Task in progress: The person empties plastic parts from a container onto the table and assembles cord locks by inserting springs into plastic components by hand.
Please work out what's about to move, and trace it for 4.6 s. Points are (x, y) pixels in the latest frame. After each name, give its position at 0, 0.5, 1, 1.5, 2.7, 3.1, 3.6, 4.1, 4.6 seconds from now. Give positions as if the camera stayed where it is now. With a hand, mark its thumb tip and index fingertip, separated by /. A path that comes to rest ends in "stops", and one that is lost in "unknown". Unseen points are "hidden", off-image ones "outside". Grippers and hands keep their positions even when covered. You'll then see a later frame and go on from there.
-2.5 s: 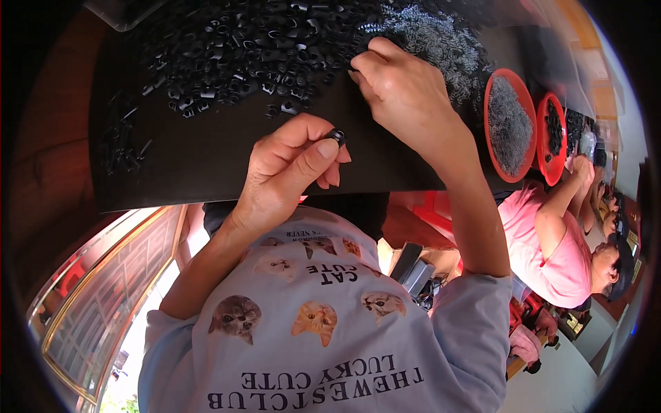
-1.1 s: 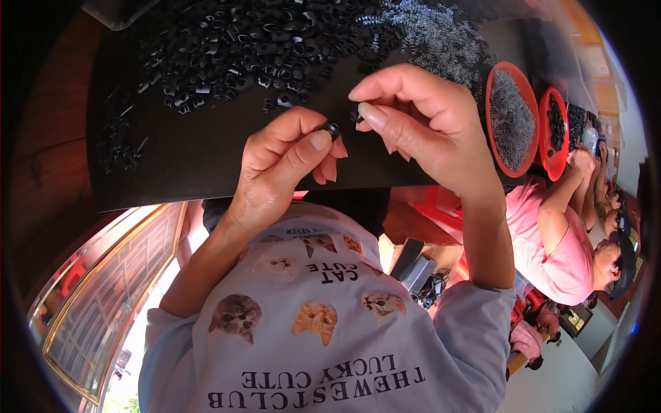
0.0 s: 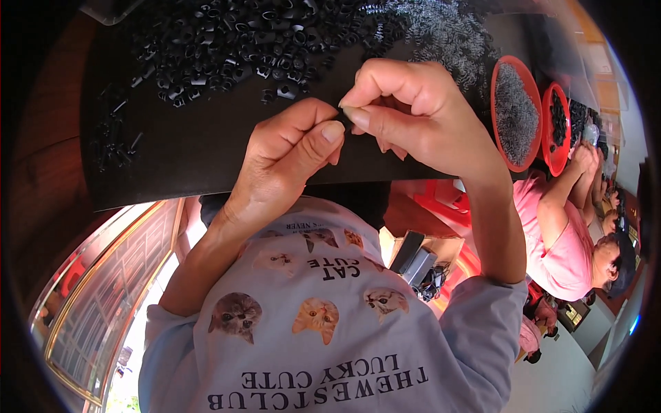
black cord lock housing: (340, 120) (335, 113) (335, 120) (358, 98) hidden hidden hidden hidden hidden
black cord lock housing: hidden hidden hidden hidden hidden hidden (320, 37) (365, 59) (332, 111)
left hand: (336, 126)/(346, 131) (328, 117)/(339, 127) (314, 117)/(335, 126) (298, 111)/(329, 116) (332, 131)/(344, 140) unknown
right hand: (360, 114)/(361, 118) (347, 103)/(353, 105) (330, 142)/(358, 112) (346, 105)/(381, 92) (384, 23)/(373, 13) (383, 51)/(370, 35) (328, 46)/(338, 39) (367, 57)/(372, 51) (361, 137)/(342, 113)

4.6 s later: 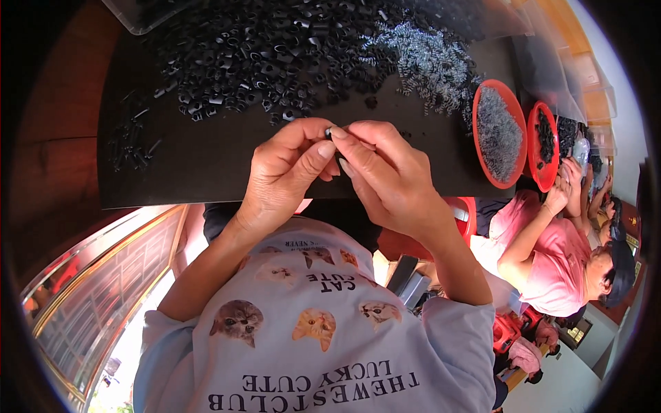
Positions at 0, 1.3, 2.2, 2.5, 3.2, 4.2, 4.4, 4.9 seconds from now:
black cord lock housing: (329, 133) (330, 151) (337, 156) (337, 157) (333, 152) (335, 141) (334, 141) (340, 136)
left hand: (327, 145)/(337, 132) (329, 160)/(335, 151) (335, 166)/(336, 156) (339, 165)/(335, 158) (339, 159)/(335, 140) (326, 143)/(339, 149) (325, 142)/(336, 150) (329, 138)/(342, 143)
right hand: (354, 156)/(338, 135) (406, 95)/(402, 85) (340, 142)/(345, 141) (347, 150)/(352, 148) (346, 154)/(352, 145) (392, 119)/(390, 110) (388, 118)/(384, 108) (377, 101)/(371, 89)

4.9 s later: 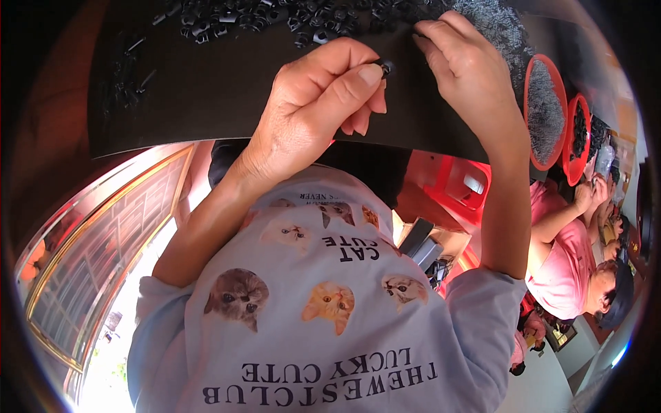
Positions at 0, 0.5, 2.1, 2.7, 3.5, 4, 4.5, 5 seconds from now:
black cord lock housing: (384, 69) hidden (381, 73) (361, 65) (376, 73) (378, 78) (380, 76) (379, 69)
black cord lock plunger: hidden hidden (397, 61) (389, 57) (395, 69) (393, 75) (390, 73) (388, 67)
right hand: (425, 43)/(420, 28) (432, 40)/(425, 25) (411, 62)/(401, 56) (405, 65)/(396, 55) (407, 71)/(408, 69) (407, 75)/(404, 76) (403, 72)/(400, 77) (399, 63)/(398, 61)

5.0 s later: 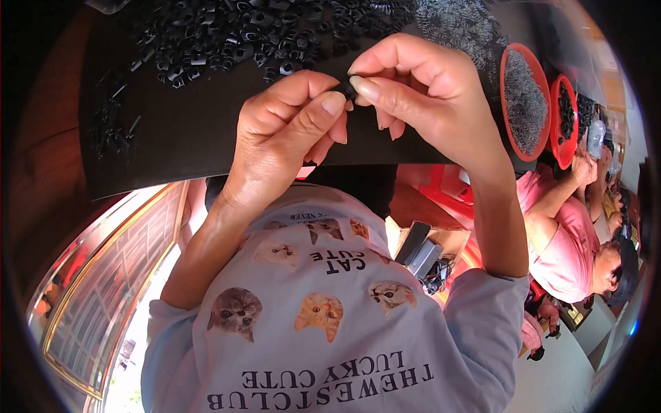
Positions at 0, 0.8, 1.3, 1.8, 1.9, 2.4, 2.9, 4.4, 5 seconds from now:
black cord lock housing: (344, 92) (356, 87) (336, 92) (355, 105) (359, 102) hidden hidden hidden hidden
left hand: (336, 95)/(348, 104) (310, 83)/(346, 90) (327, 93)/(346, 118) (293, 81)/(338, 87) (297, 82)/(340, 90) (325, 103)/(345, 108) (338, 105)/(353, 112) (324, 96)/(340, 122) (319, 93)/(340, 113)
right hand: (361, 84)/(361, 81) (342, 109)/(366, 75) (334, 120)/(339, 64) (349, 111)/(376, 97) (349, 101)/(389, 95) unknown

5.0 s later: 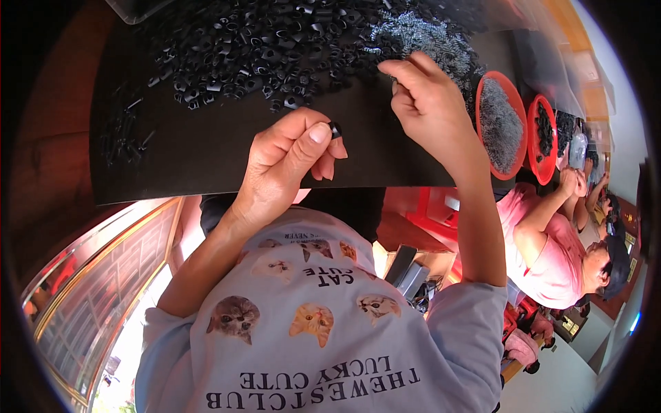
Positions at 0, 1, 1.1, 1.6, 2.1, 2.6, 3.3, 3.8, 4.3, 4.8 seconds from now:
black cord lock housing: (334, 130) (309, 117) (310, 119) (319, 119) (324, 121) (315, 113) (328, 122) (329, 122) (330, 122) (337, 126)
black cord lock plunger: hidden hidden hidden hidden hidden hidden hidden (340, 83) (354, 113) (345, 121)
left hand: (320, 124)/(336, 141) (287, 110)/(315, 125) (288, 111)/(316, 127) (298, 110)/(322, 129) (306, 113)/(327, 133) (301, 107)/(323, 127) (312, 116)/(332, 131) (311, 114)/(331, 133) (314, 117)/(330, 132) (324, 126)/(340, 135)
right hand: (400, 92)/(393, 75) (347, 139)/(351, 125) (346, 136)/(348, 125) (358, 113)/(356, 102) (332, 113)/(330, 113) (341, 135)/(328, 105) (355, 87)/(346, 73) (349, 91)/(348, 81) (362, 112)/(361, 103) (354, 119)/(352, 114)

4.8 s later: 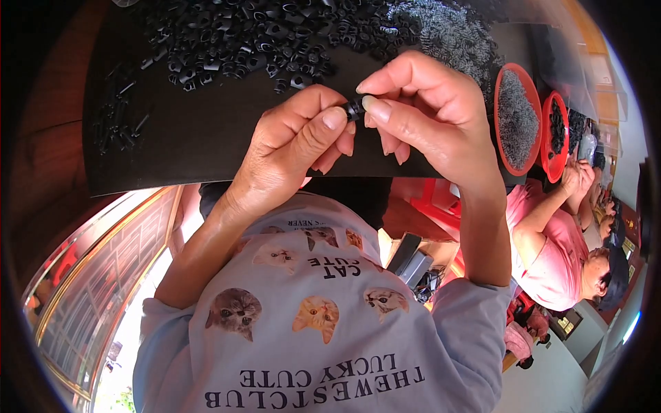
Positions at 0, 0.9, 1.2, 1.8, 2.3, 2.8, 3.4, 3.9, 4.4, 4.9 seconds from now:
black cord lock housing: (350, 110) (350, 110) (351, 105) (354, 102) (359, 102) (354, 101) (349, 96) (356, 106) (353, 110) (365, 109)
left hand: (337, 110)/(352, 121) (339, 108)/(356, 119) (341, 102)/(355, 115) (337, 101)/(350, 113) (345, 102)/(356, 112) (346, 102)/(357, 109) (341, 98)/(349, 99) (345, 106)/(360, 113) (340, 113)/(351, 115) (318, 100)/(337, 99)
right hand: (371, 104)/(368, 99) (373, 107)/(370, 113) (365, 102)/(366, 102) (349, 130)/(367, 91) (352, 120)/(364, 83) (352, 117)/(363, 86) (348, 113)/(360, 80) (350, 124)/(361, 87) (352, 128)/(357, 88) (355, 125)/(371, 98)

